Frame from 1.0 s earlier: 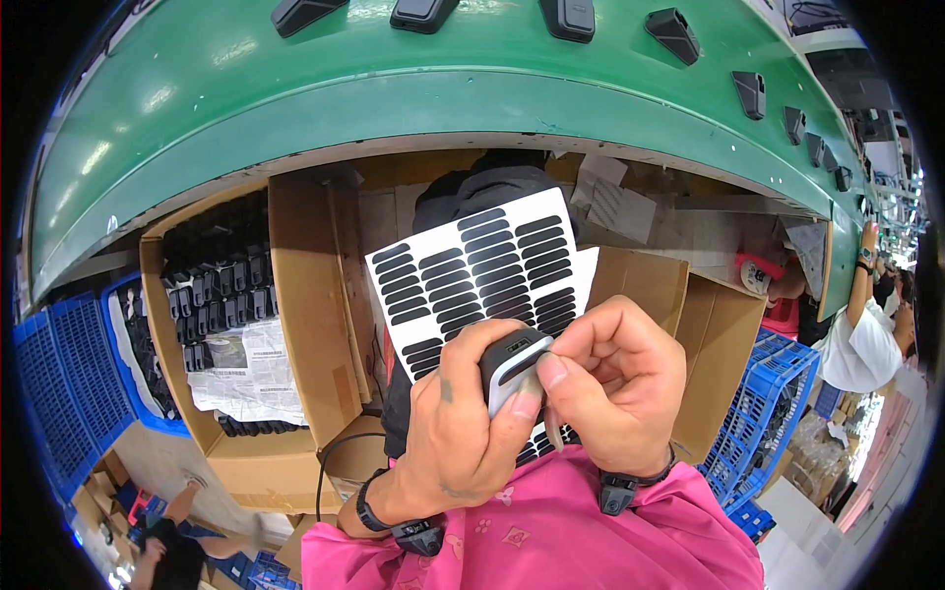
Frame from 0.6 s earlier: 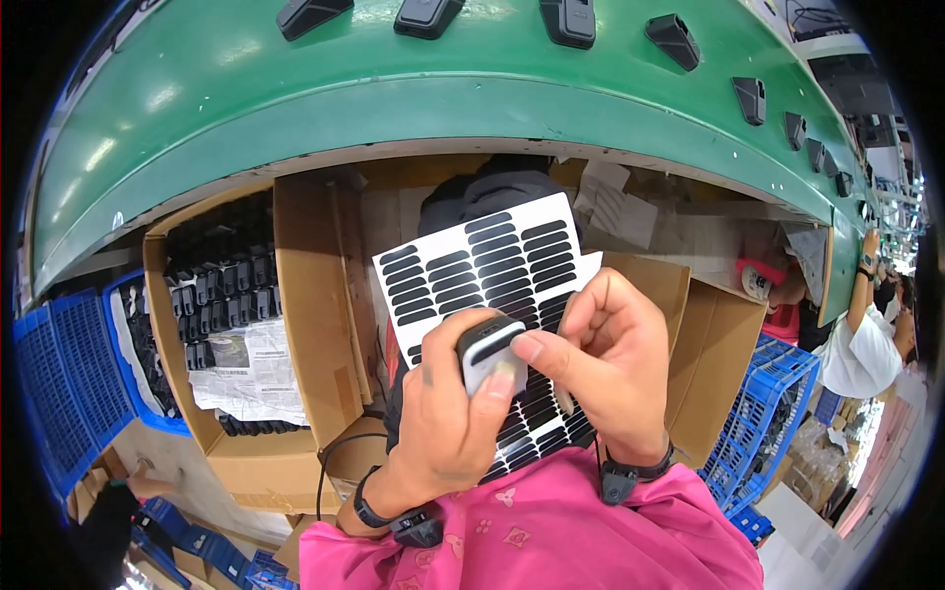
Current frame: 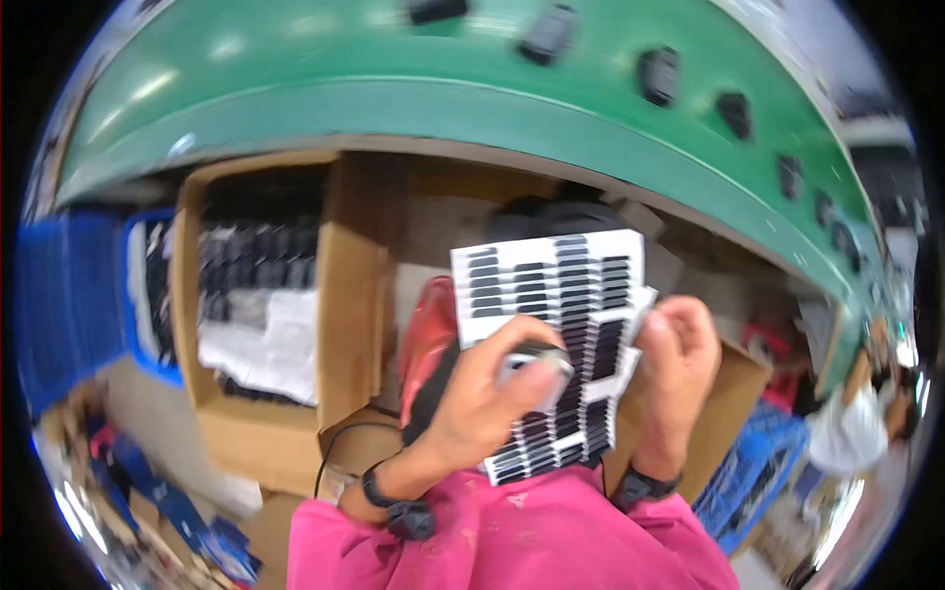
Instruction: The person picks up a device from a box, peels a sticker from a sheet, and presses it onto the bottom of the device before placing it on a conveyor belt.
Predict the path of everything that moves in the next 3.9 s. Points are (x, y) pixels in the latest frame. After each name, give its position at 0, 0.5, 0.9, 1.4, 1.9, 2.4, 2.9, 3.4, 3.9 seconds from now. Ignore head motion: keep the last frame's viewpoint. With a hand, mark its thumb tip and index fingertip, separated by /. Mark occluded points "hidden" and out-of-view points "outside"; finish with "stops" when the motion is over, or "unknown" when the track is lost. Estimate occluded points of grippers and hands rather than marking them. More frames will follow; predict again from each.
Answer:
black device with white base: (537, 375) (267, 314) (254, 310) (247, 302) (245, 302) stops
black device with white base: (437, 7) (437, 7) (437, 7) (437, 7) (437, 7) (462, 15) outside (552, 312) (530, 307)
white sheet of black stickers: (549, 339) (576, 332) (568, 359) (567, 334) (526, 340) (531, 340) (535, 336) (550, 347) (557, 342)
left hand: (555, 362)/(561, 351) (268, 305)/(270, 300) (263, 314)/(245, 314) (251, 309)/(239, 306) (219, 280)/(209, 277) (482, 42)/(501, 1) (554, 1)/outside (534, 307)/(544, 258) (536, 310)/(535, 252)
right hand: (652, 319)/(660, 315) (644, 322)/(647, 287) (633, 346)/(634, 316) (625, 317)/(628, 291) (584, 321)/(591, 300) (588, 328)/(594, 311) (590, 329)/(606, 302) (593, 238)/(604, 220) (608, 243)/(612, 237)

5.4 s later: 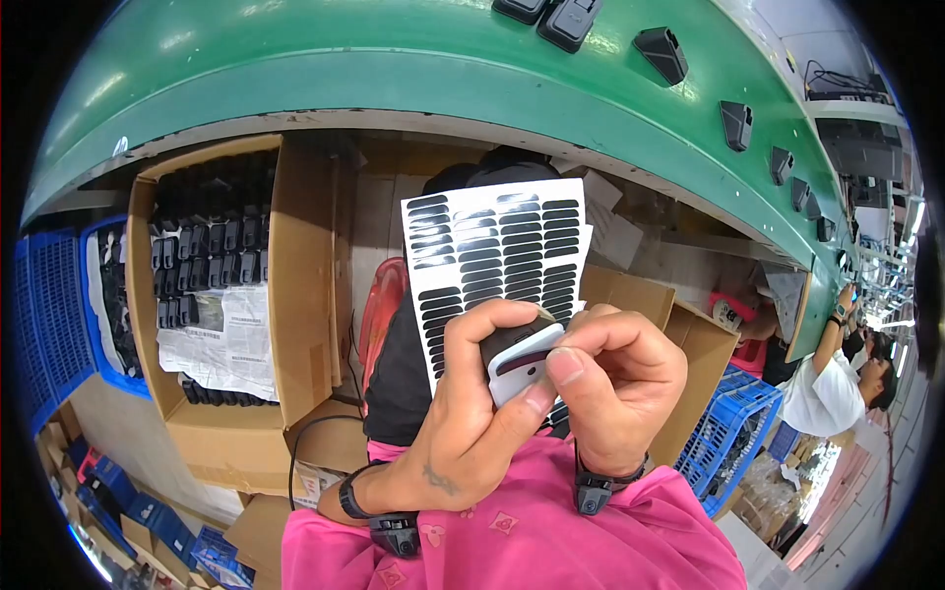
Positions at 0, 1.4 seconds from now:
right hand: (561, 355)/(565, 346) (537, 353)/(558, 342)

